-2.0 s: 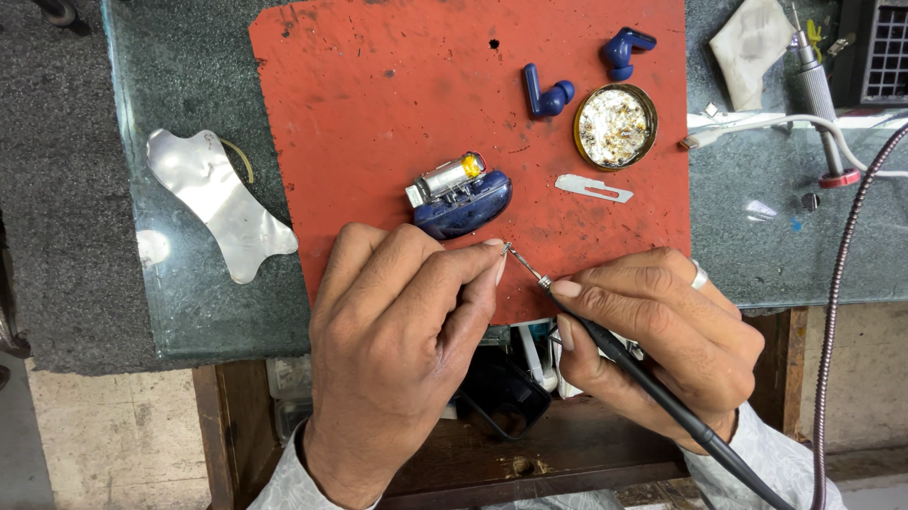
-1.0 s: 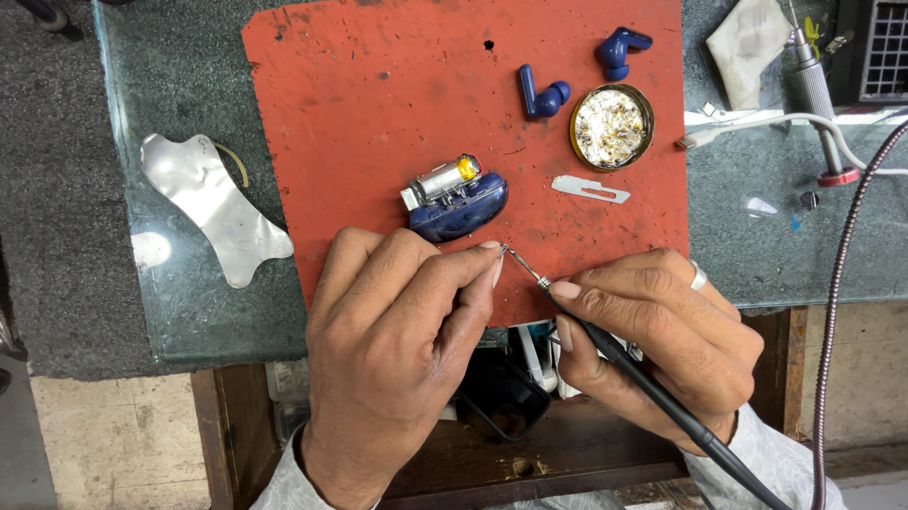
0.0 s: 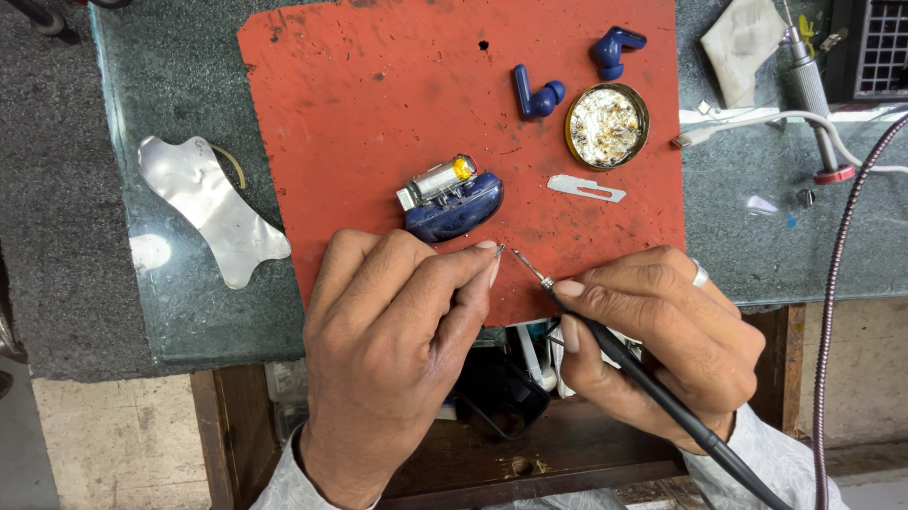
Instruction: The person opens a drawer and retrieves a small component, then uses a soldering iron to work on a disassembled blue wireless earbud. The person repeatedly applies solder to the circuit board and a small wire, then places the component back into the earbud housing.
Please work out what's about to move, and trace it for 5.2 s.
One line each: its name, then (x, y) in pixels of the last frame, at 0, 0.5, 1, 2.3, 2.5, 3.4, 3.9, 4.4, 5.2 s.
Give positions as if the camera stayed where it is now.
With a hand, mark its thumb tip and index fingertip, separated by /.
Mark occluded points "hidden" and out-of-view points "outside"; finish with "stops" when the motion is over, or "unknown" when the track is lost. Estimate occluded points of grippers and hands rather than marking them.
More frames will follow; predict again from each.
black soldering iron: (653, 387) (737, 356) (800, 301) (645, 399) (644, 399) (640, 399) (639, 396) (640, 396) (647, 400)
right hand: (563, 307)/(581, 284) (670, 281)/(657, 283) (718, 199)/(730, 195) (554, 313)/(571, 293) (554, 313)/(570, 294) (547, 316)/(566, 297) (545, 315)/(564, 295) (546, 317)/(565, 295) (562, 317)/(583, 298)

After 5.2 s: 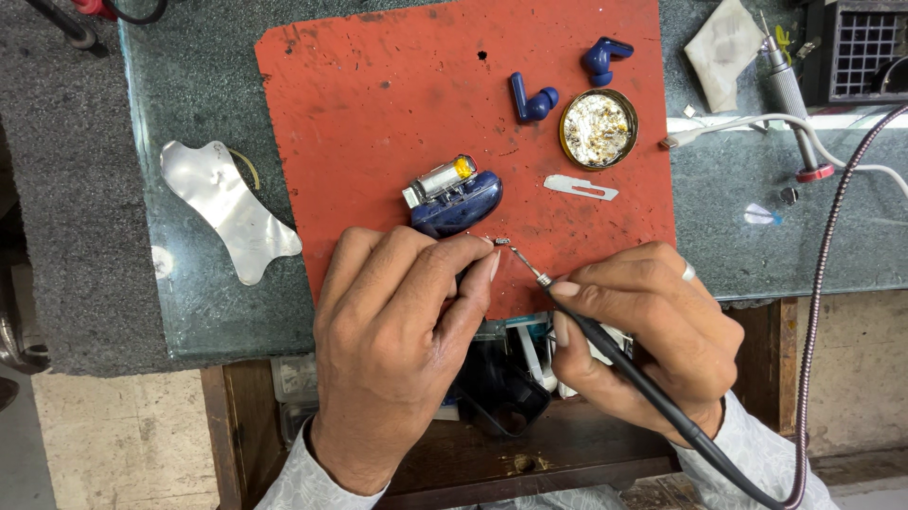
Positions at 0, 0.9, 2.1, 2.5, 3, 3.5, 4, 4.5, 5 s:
black soldering iron: (643, 381) (701, 382) (646, 388) (645, 389) (646, 389) (643, 388) stops
left hand: (489, 264)/(480, 245) (484, 276)/(506, 221) (493, 268)/(511, 224) (491, 267)/(509, 228) (491, 266)/(508, 231) stops
right hand: (560, 307)/(578, 287) (600, 296)/(621, 270) (544, 311)/(558, 292) stops

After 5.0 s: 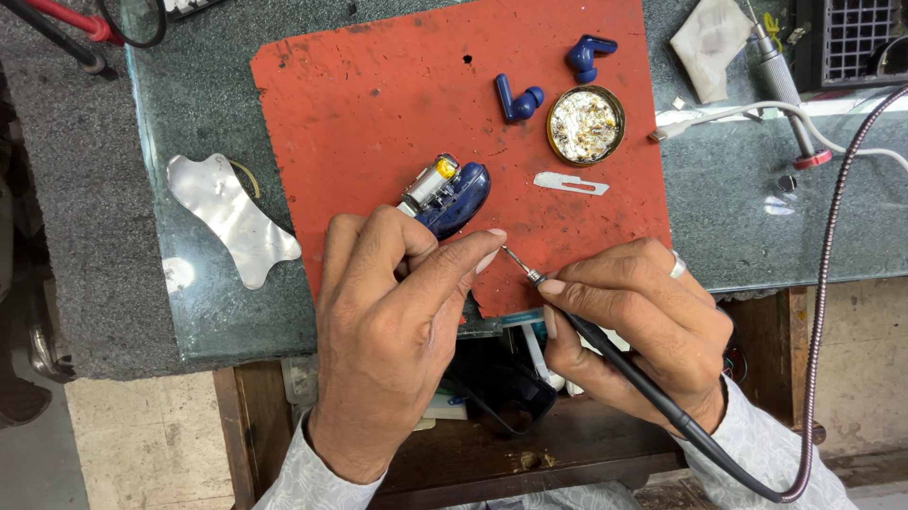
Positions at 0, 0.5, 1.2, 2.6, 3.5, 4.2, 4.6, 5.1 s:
black soldering iron: (634, 375) (636, 375) (652, 378) outside outside hidden hidden hidden
blue earbud case insert with battery and circuit board: (447, 195) (447, 195) (447, 195) (444, 197) (457, 216) (507, 243) (544, 241) (538, 237)
tiny metal charging connector: hidden hidden hidden (499, 257) hidden (579, 243) (604, 241) (646, 226)
left hand: (488, 262)/(498, 230) (487, 264)/(497, 231) (488, 266)/(501, 228) (462, 263)/(449, 217) (461, 250)/(427, 195) (504, 285)/(507, 227) (534, 282)/(551, 222) (521, 278)/(541, 221)
right hand: (547, 305)/(557, 288) (546, 304)/(558, 287) (572, 302)/(599, 282) outside (526, 271)/(523, 254) (605, 251)/(602, 216) (619, 238)/(619, 220) (654, 228)/(662, 221)

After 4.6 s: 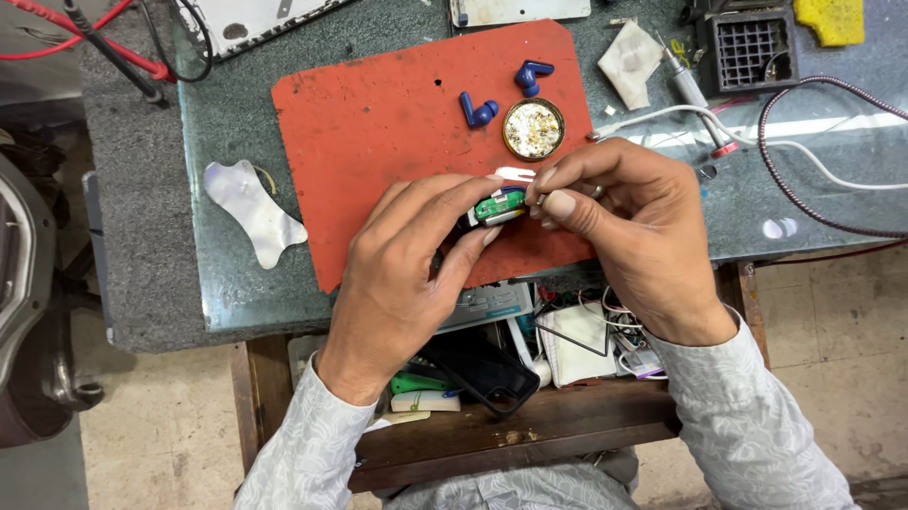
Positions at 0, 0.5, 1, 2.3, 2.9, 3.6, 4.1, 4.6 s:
tiny metal charging connector: (541, 200) (568, 184) (546, 202) (505, 205) (503, 204) (501, 202) (498, 202) hidden
right hand: (552, 199)/(551, 185) (575, 186)/(582, 182) (559, 199)/(557, 197) (524, 206)/(524, 191) (523, 199)/(520, 188) (519, 197)/(519, 188) (515, 199)/(513, 190) (511, 189)/(514, 172)

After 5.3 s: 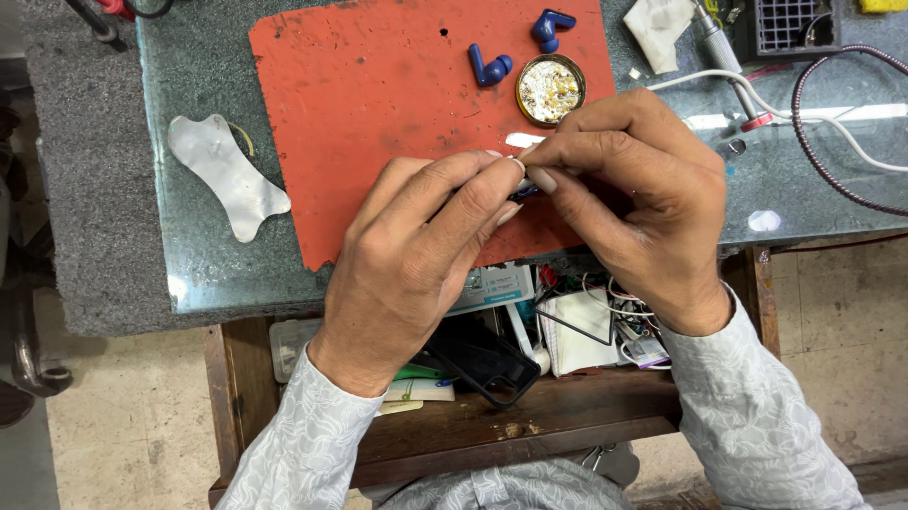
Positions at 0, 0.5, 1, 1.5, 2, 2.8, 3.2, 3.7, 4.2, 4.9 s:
blue earbud case insert with battery and circuit board: (524, 187) (515, 182) (523, 187) (519, 191) (501, 194) (486, 178) (468, 188) (466, 189) (471, 189) (474, 190)
left hand: (511, 214)/(517, 163) (512, 217)/(505, 157) (512, 218)/(520, 159) (511, 218)/(516, 166) (488, 220)/(495, 178) (474, 228)/(482, 176) (473, 221)/(453, 157) (463, 219)/(446, 161) (455, 217)/(458, 166) (465, 222)/(456, 163)
right hand: (539, 171)/(541, 151) (540, 190)/(538, 142) (535, 195)/(536, 151) (533, 197)/(538, 156) (521, 207)/(534, 171) (509, 202)/(511, 171) (504, 194)/(505, 172) (498, 186)/(496, 167) (502, 184)/(490, 161) (504, 183)/(492, 160)

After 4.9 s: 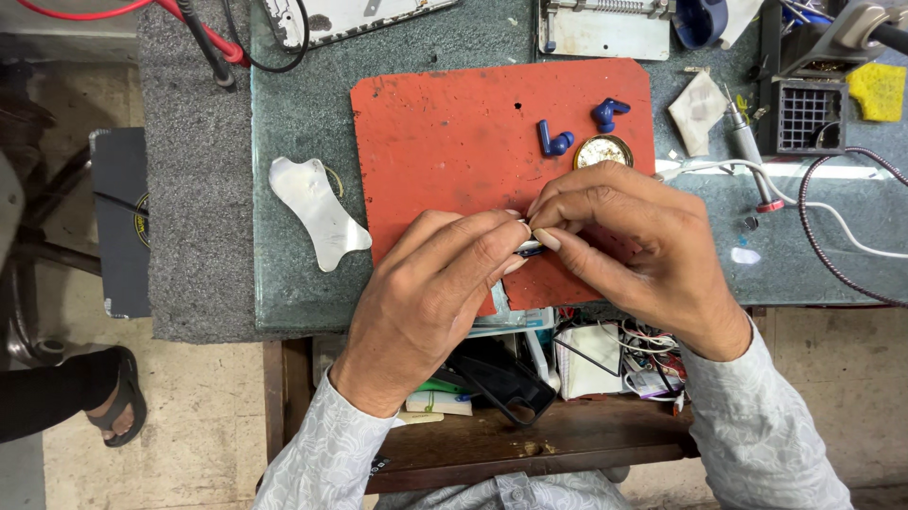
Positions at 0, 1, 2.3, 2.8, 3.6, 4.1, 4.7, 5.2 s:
right hand: (553, 239)/(547, 219) (621, 197)/(640, 183) outside outside (627, 164)/(639, 152) (621, 163)/(633, 156) (624, 159)/(640, 151) (648, 155)/(666, 147)

